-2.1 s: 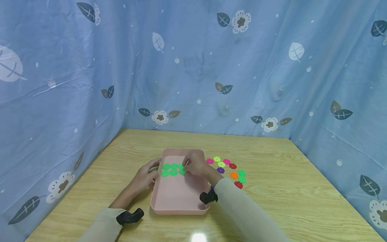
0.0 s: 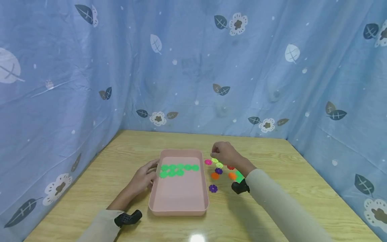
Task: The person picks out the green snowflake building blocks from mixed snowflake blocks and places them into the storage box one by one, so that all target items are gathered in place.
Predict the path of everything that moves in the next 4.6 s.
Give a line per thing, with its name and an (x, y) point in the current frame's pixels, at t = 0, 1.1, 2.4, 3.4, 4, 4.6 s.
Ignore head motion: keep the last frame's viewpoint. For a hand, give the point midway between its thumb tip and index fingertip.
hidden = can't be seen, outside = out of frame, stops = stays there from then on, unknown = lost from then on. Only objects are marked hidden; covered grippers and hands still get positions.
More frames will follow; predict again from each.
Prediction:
green snowflake block: (239, 174) (240, 173) (235, 164) (216, 158) (204, 158) (194, 162)
right hand: (213, 155) (241, 175) (238, 164) (219, 156) (206, 157) (196, 161)

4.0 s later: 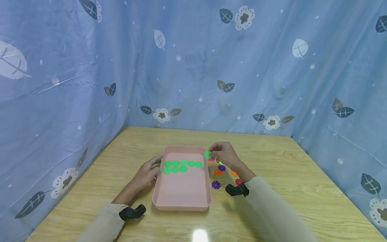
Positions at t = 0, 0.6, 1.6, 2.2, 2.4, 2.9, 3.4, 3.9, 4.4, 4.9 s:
green snowflake block: (207, 155) (198, 159) (193, 169) stops
right hand: (210, 153) (200, 158) (195, 167) (194, 170) (194, 168) (197, 163) (213, 164) (229, 168) (239, 175) (242, 179)

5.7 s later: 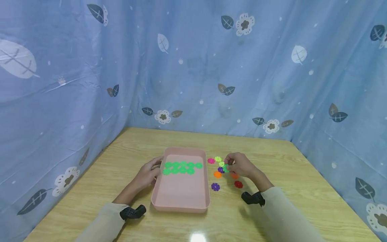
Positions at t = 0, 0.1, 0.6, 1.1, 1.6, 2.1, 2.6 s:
green snowflake block: (226, 169) (222, 167) (211, 161) (202, 165) (199, 170) stops
right hand: (228, 167) (224, 167) (212, 160) (203, 164) (200, 167) (199, 170) (201, 170)

